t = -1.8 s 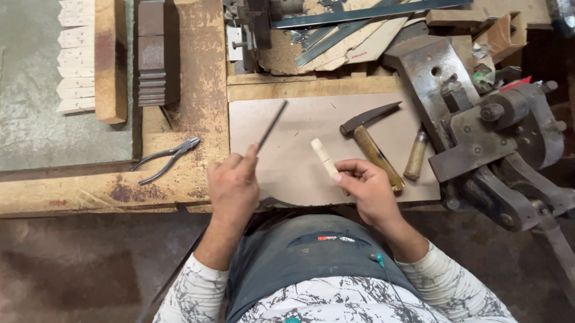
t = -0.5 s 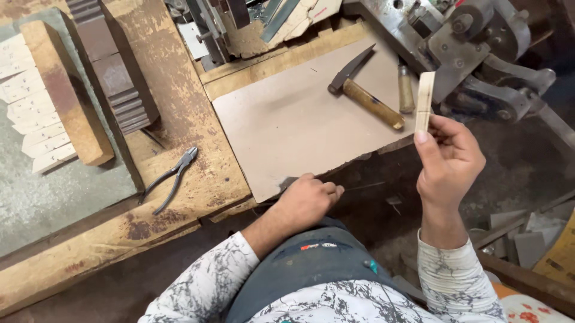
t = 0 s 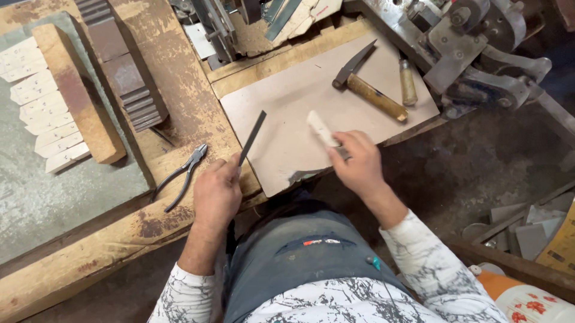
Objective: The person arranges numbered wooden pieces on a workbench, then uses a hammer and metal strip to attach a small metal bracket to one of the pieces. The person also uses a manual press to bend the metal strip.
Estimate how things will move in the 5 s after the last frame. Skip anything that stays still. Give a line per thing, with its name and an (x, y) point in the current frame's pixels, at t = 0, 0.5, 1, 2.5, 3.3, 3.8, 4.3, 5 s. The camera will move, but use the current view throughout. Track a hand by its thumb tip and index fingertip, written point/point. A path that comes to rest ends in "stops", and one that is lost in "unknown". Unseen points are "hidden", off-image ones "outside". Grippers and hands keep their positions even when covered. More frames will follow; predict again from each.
long blue steel strip: (251, 141) (188, 245) (191, 238) (264, 177) (272, 171) (175, 200) (174, 193) (171, 201)
small wooden piece numbered 7: (323, 131) (261, 144) (261, 144) (238, 140) (242, 137) (248, 134) (253, 135) (261, 145)
left hand: (239, 171)/(241, 156) (255, 194)/(263, 178) (270, 206)/(265, 178) (247, 193)/(259, 172) (256, 187)/(263, 167) (257, 183)/(266, 164) (259, 181)/(267, 164) (261, 183)/(271, 166)
right hand: (332, 149)/(336, 136) (318, 161)/(317, 138) (304, 174)/(302, 174) (285, 173)/(274, 158) stops

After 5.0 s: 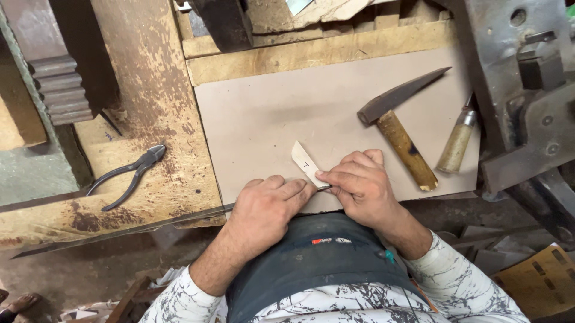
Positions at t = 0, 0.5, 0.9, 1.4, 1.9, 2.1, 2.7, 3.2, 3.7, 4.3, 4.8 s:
long blue steel strip: (184, 218) (208, 234) (238, 151) (242, 167) (262, 152) (407, 60) (251, 167) (307, 153) (125, 175) (136, 201) (133, 204)
small wooden piece numbered 7: (307, 164) (298, 169) (298, 169) (298, 169) (298, 169) (298, 169) (298, 169) (298, 169) (290, 146) (280, 145) (284, 147)
manual press lever handle: outside outside (526, 243) (504, 239) (505, 260) (510, 270) (497, 246) outside hidden hidden hidden
left hand: (297, 206)/(310, 186) (290, 206)/(315, 183) (364, 91)/(398, 60) (388, 77)/(414, 48) (387, 78)/(409, 52) (389, 81)/(406, 55) (381, 79)/(419, 59) (270, 174)/(305, 152) (265, 166)/(275, 151) (268, 177)/(274, 147) (272, 181)/(278, 153)
right hand: (328, 188)/(319, 174) (378, 206)/(386, 182) (513, 256)/(555, 246) (512, 283)/(526, 278) (490, 270)/(508, 278) (497, 284)/(510, 288) (483, 262)/(501, 267) (385, 204)/(386, 185) (299, 143)/(290, 128) (314, 148)/(301, 123) (314, 150)/(302, 128)

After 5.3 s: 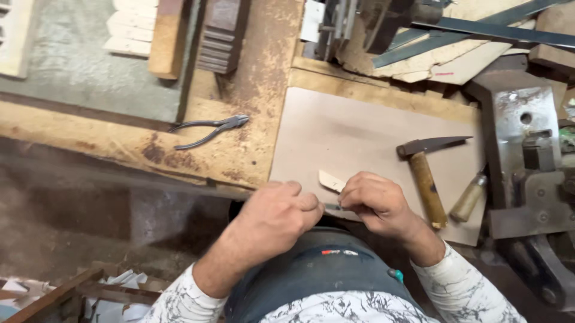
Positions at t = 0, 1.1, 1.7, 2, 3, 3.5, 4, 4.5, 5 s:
long blue steel strip: (171, 187) (286, 38) (286, 34) (276, 23) (302, 37) (296, 38) (304, 54) (307, 67) (309, 71)
wooden-handled hammer: (423, 178) (475, 172) (435, 219) (379, 211) (399, 160) (399, 160) (371, 141) (378, 135) (353, 200)
grooved steel block: (223, 22) (223, 22) (223, 22) (223, 22) (223, 22) (326, 87) (299, 69) stops
left hand: (308, 219)/(316, 210) (295, 103)/(291, 88) (299, 105)/(290, 87) (289, 80)/(280, 60) (320, 104)/(311, 88) (314, 109)/(306, 89) (315, 116)/(308, 98) (314, 120)/(310, 103) (317, 121)/(313, 106)
right hand: (352, 203)/(346, 201) (464, 186)/(483, 188) (411, 229)/(413, 227) (352, 234)/(361, 216) (326, 160)/(365, 130) (320, 154)/(346, 136) (347, 158)/(379, 141) (366, 164)/(380, 155) (336, 233)/(369, 207)

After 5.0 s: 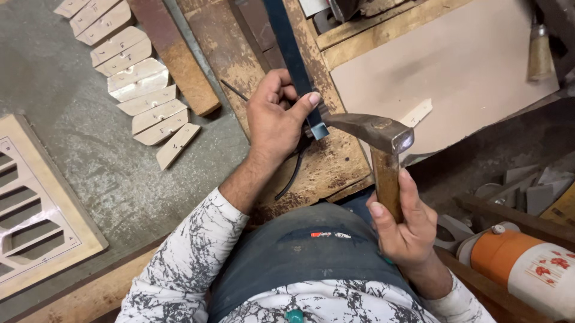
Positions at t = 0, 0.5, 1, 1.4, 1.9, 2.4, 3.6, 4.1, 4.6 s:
long blue steel strip: (287, 45) (290, 50) (293, 51) (293, 48) (302, 51) (297, 50) (248, 59) (236, 91) (241, 90)
wooden-handled hammer: (385, 169) (368, 171) (377, 174) (384, 181) (366, 177) (383, 182) (438, 50) (421, 58) (421, 58)
left hand: (315, 95)/(304, 81) (316, 96)/(305, 83) (318, 96)/(307, 84) (319, 96)/(309, 82) (323, 97)/(312, 86) (323, 96)/(312, 87) (313, 117)/(298, 101) (314, 145)/(297, 119) (340, 127)/(314, 107)
right hand: (376, 204)/(403, 168) (370, 207)/(388, 176) (375, 210)/(397, 180) (376, 213)/(400, 181) (368, 211)/(386, 183) (379, 211)/(396, 181) (429, 105)/(438, 79) (407, 267)/(405, 256) outside/(427, 318)

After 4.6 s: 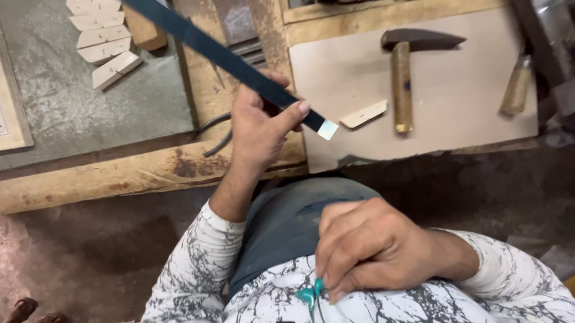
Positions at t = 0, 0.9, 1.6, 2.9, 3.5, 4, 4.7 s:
long blue steel strip: (211, 52) (203, 134) (220, 142) (228, 140) (205, 18) outside outside
small wooden piece numbered 7: (364, 114) (364, 114) (364, 114) (348, 103) (373, 99) stops
wooden-handled hammer: (401, 76) (401, 76) (401, 76) (401, 76) (401, 76) (439, 56) (332, 130)
left hand: (305, 106)/(284, 83) (327, 144)/(301, 136) (318, 144)/(309, 124) (317, 137)/(323, 130) (314, 120)/(296, 96) (280, 31)/(272, 9) (276, 32)/(268, 17)
right hand: (333, 305)/(330, 287) (408, 130)/(416, 109) (373, 122)/(370, 112) (374, 127)/(368, 110) (343, 141)/(341, 132) (441, 76)/(463, 60) (319, 156)/(340, 114)

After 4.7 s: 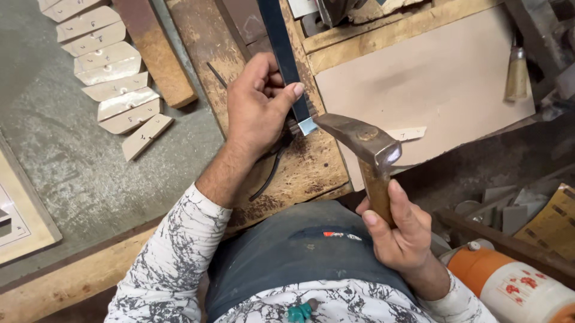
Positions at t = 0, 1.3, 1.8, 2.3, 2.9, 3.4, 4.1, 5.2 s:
long blue steel strip: (280, 45) (274, 44) (273, 42) (277, 45) (260, 44) (236, 111) (207, 191) (200, 189)
small wooden piece numbered 7: (405, 135) (405, 135) (405, 135) (405, 135) (405, 135) (405, 135) (327, 154) (335, 142)
wooden-handled hammer: (376, 179) (349, 170) (358, 171) (368, 172) (388, 142) (387, 114) (373, 109) (373, 109)
left hand: (299, 85)/(289, 74) (292, 83)/(282, 76) (292, 83)/(282, 76) (294, 84)/(284, 77) (281, 82)/(267, 62) (155, 196)/(124, 168) (312, 173)/(309, 171) (303, 173)/(322, 150)
right hand: (370, 211)/(396, 175) (351, 206)/(366, 174) (360, 207)/(376, 174) (364, 202)/(379, 168) (382, 178)/(402, 144) (402, 136)/(405, 110) (341, 171)/(326, 141) (374, 147)/(379, 110)

